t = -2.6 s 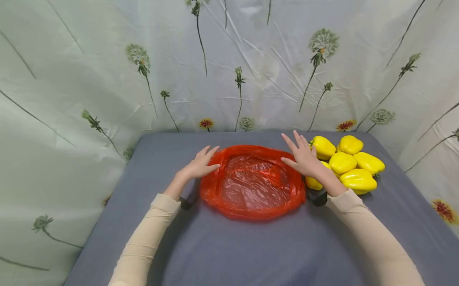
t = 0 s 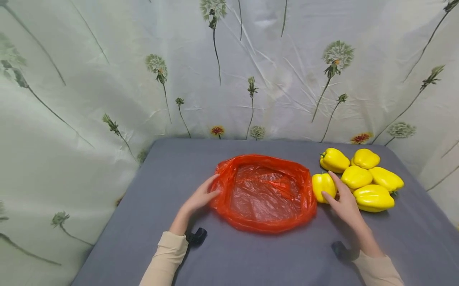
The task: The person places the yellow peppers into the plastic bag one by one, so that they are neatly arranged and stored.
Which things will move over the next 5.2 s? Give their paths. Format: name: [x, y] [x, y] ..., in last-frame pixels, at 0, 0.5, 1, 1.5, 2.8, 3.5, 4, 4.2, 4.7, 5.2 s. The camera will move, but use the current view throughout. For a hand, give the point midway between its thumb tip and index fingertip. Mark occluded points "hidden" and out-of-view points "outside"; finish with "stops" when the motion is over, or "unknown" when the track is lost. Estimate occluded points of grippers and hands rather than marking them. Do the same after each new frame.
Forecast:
yellow bell pepper: [324, 188] [324, 185] [325, 176] [309, 168] [258, 173] [246, 175] [249, 169] stops
right hand: [326, 182] [327, 180] [328, 172] [312, 165] [260, 166] [246, 168] [252, 164] [252, 165] [252, 170] [253, 173]

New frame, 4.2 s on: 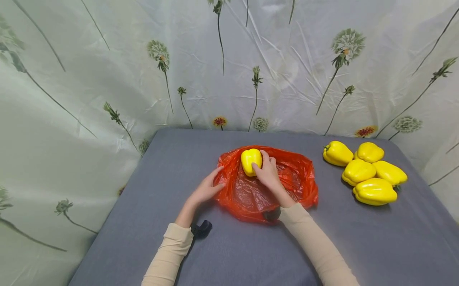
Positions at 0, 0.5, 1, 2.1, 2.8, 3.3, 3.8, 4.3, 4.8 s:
right hand: [255, 157] [255, 163] [256, 166] [312, 166] [364, 178] [395, 188] [396, 197] [384, 191] [378, 190]

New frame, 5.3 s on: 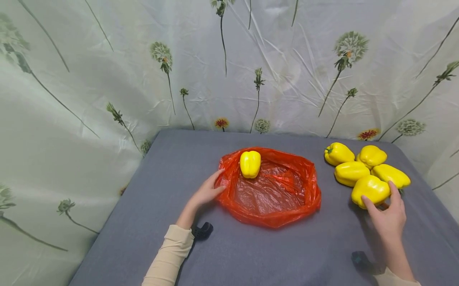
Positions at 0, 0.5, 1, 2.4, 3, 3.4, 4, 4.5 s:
yellow bell pepper: [370, 192] [366, 186] [353, 179] [291, 171] [278, 170] [274, 166] stops
right hand: [379, 191] [374, 185] [361, 178] [294, 167] [280, 164] [275, 162] [275, 160] [274, 164]

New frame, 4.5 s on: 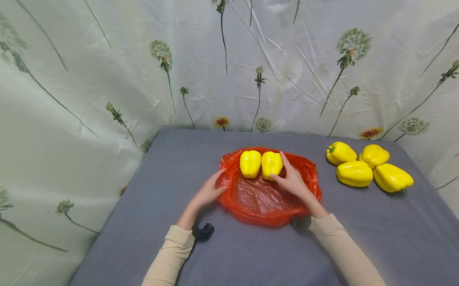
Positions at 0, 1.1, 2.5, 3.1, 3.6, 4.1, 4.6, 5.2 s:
yellow bell pepper: [354, 174] [354, 174] [354, 174] [356, 173] [350, 170] [347, 170] [350, 168] [340, 165]
right hand: [275, 164] [301, 159] [369, 165] [369, 171] [360, 167] [354, 167] [357, 164] [348, 161]

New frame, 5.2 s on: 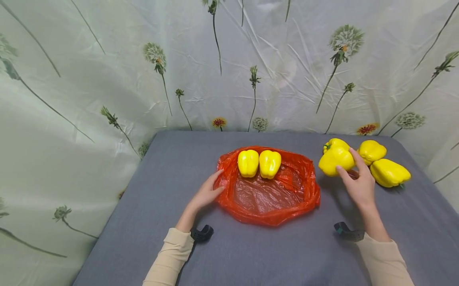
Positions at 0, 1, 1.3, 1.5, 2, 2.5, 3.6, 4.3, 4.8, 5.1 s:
yellow bell pepper: [336, 161] [299, 171] [293, 175] [291, 174] [292, 171] stops
right hand: [344, 157] [305, 166] [295, 169] [293, 169] [296, 165] [292, 170] [307, 164] [349, 142] [352, 136] [347, 138]

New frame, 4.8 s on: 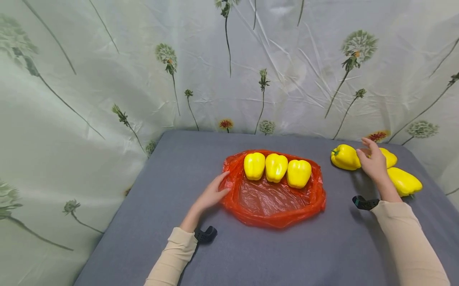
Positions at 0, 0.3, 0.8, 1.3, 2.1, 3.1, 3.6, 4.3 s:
yellow bell pepper: [346, 157] [346, 157] [344, 159] [343, 162] [345, 167] [344, 167] [333, 171] [303, 181]
right hand: [362, 143] [356, 144] [350, 148] [344, 154] [348, 161] [351, 164] [340, 168] [307, 176]

